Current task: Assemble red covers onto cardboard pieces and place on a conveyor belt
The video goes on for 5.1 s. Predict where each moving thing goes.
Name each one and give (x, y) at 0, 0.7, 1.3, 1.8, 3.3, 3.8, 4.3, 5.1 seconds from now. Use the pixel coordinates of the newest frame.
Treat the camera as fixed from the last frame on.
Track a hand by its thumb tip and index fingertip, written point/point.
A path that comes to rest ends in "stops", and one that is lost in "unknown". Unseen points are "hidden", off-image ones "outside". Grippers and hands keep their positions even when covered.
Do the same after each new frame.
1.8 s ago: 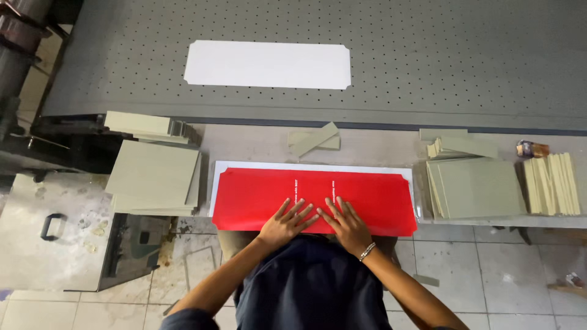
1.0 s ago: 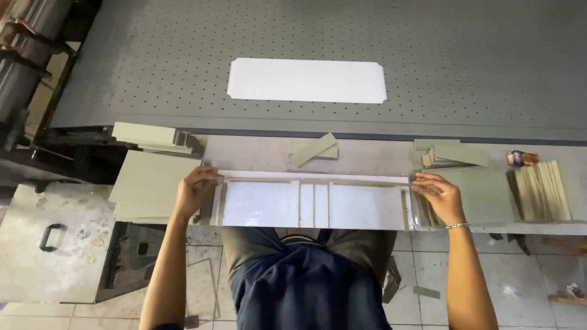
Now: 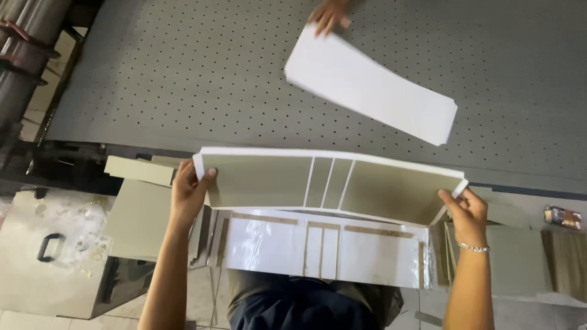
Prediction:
red cover with cardboard backing: (330, 183) (352, 102) stops
large grey cardboard panel: (512, 259) (512, 259) (512, 259) (512, 259) (377, 248) (383, 257) stops
large grey cardboard panel: (145, 213) (145, 213) (145, 213) (145, 213) (145, 213) (147, 219) (259, 258) (265, 245)
left hand: (212, 170)/(213, 163) (278, 135)/(269, 122) (276, 243)/(262, 253) (289, 256)/(295, 258) (173, 276)/(158, 225) (165, 250)/(168, 229) (267, 287)/(278, 281) (296, 258)/(291, 245)
right hand: (441, 194)/(445, 192) (363, 138)/(381, 121) (409, 267)/(413, 274) (506, 300)/(494, 265) (363, 280)/(352, 261) (366, 282)/(358, 266) (366, 285)/(354, 266) (351, 264)/(358, 264)

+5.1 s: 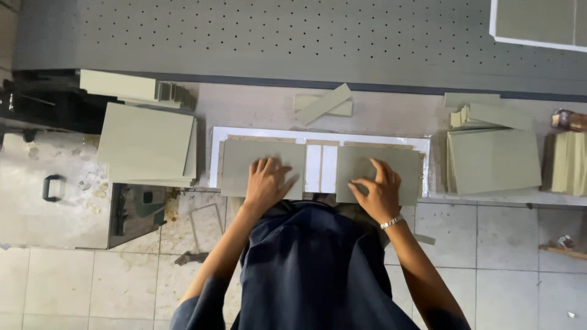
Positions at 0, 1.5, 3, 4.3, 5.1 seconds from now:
narrow grey cardboard strip: (324, 105) (338, 169) (330, 170) stops
narrow grey cardboard strip: (323, 106) (312, 164) (313, 170) stops
left hand: (295, 182)/(289, 170) (311, 192)/(315, 170) (320, 198)/(316, 173) (312, 208)/(320, 162) (312, 172)/(318, 151)
right hand: (350, 185)/(357, 185) (334, 188)/(343, 174) (323, 189)/(330, 176) (329, 176)/(328, 153) (330, 170)/(329, 151)

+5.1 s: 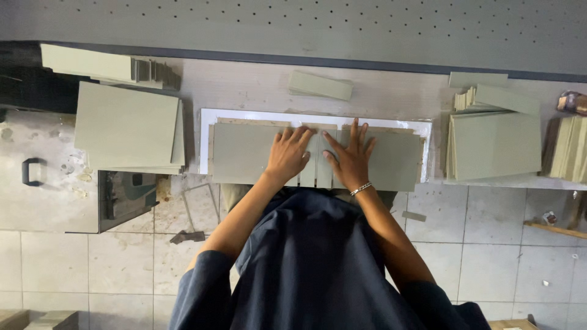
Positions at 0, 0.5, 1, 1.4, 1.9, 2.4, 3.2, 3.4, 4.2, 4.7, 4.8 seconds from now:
red cover sheet with white back: hidden hidden outside outside outside outside outside outside (231, 13) (395, 38) (387, 76)
left hand: (306, 156)/(313, 133) (309, 153)/(316, 132) (322, 157)/(323, 132) (327, 156)/(330, 124) (249, 154)/(244, 139) (268, 152)/(254, 154) (237, 172)/(233, 182) (230, 180)/(228, 191) (252, 43)/outside (222, 79)/(185, 48) (197, 85)/(173, 75)
right hand: (325, 153)/(324, 134) (338, 148)/(347, 131) (339, 141)/(347, 127) (341, 103)/(352, 62) (358, 147)/(382, 126) (367, 158)/(391, 149) (324, 54)/(334, 29) (287, 35)/(286, 4) outside/(267, 2) outside outside

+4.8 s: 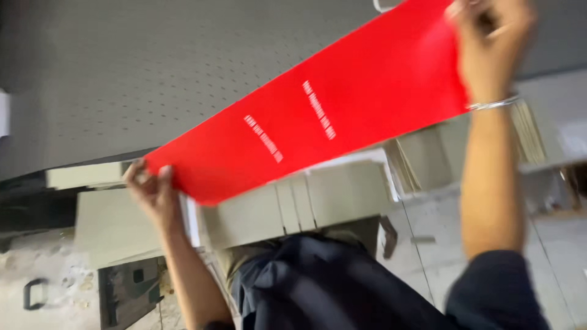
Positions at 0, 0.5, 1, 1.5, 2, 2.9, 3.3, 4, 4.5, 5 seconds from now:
red cover sheet with white back: (298, 124) (297, 207) (296, 208) (292, 209) (291, 207) (288, 206) stops
left hand: (165, 169)/(144, 166) (193, 226)/(200, 209) (193, 225)/(197, 207) (193, 227)/(198, 209) (197, 220)/(199, 202) (197, 217)/(199, 201) (321, 199)/(306, 175) (234, 197)/(216, 183) (262, 209)/(258, 187) (231, 198)/(211, 184)
right hand: outside/(465, 27) (384, 175)/(380, 166) (380, 176)/(378, 168) (377, 177)/(376, 170) (379, 174)/(380, 167) (377, 174)/(379, 169) (358, 181)/(376, 163) (273, 196)/(279, 179) (348, 169)/(357, 149) (277, 197)/(285, 178)

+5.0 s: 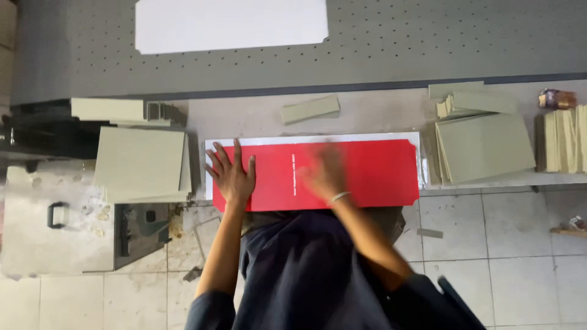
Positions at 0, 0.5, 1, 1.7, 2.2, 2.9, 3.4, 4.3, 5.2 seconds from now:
large grey cardboard panel: hidden hidden (390, 130) (469, 5) stops
large grey cardboard panel: hidden hidden (248, 135) (367, 11) stops
narrow grey cardboard strip: hidden hidden (326, 130) (430, 6) stops
narrow grey cardboard strip: hidden hidden (308, 130) (414, 7) stops
red cover sheet with white back: (315, 174) (315, 174) (319, 128) (422, 7) stops
large grey cardboard panel: (486, 148) (486, 148) (486, 148) (486, 148) (486, 148) (489, 151) (376, 171) stops
large grey cardboard panel: (138, 159) (138, 159) (138, 159) (138, 159) (138, 159) (138, 159) (138, 159) (216, 170) (261, 171)
left hand: (255, 159)/(236, 140) (308, 200)/(321, 194) (207, 144)/(204, 133) (255, 137)/(241, 121) (277, 181)/(267, 169) (270, 184)/(265, 172) (204, 179)/(199, 169) (248, 197)/(255, 181) (301, 152)/(290, 127)
right hand: (301, 166)/(312, 148) (323, 200)/(317, 182) (439, 127)/(443, 119) (370, 115)/(382, 121) (458, 172)/(494, 150) (489, 180)/(470, 165) (375, 195)/(362, 187) (365, 206)/(360, 187) (347, 145)/(348, 138)

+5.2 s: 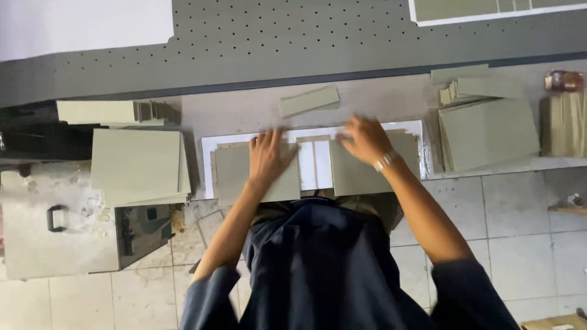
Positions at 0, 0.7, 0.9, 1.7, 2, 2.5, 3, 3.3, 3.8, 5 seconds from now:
narrow grey cardboard strip: (308, 101) (342, 116) (343, 152) (324, 164) (322, 164) (325, 169) stops
narrow grey cardboard strip: hidden (309, 101) (306, 103) (308, 166) stops
red cover sheet with white back: (81, 26) (81, 26) (81, 26) (81, 26) (81, 26) (81, 26) (81, 26) (81, 26) (81, 26) (389, 93)
left hand: (297, 152)/(285, 127) (292, 117)/(290, 74) (283, 124)/(279, 83) (318, 185)/(314, 164) (313, 185)/(313, 164) (311, 182)/(313, 158) (304, 167)/(311, 156) (306, 165)/(312, 149) (286, 177)/(284, 179) (233, 117)/(223, 96)
right hand: (343, 142)/(345, 134) (352, 131)/(354, 113) (344, 169)/(350, 146) (321, 180)/(327, 161) (322, 181)/(326, 161) (322, 173)/(326, 150) (322, 168)/(317, 147) (321, 168)/(318, 145) (393, 41)/outside unknown

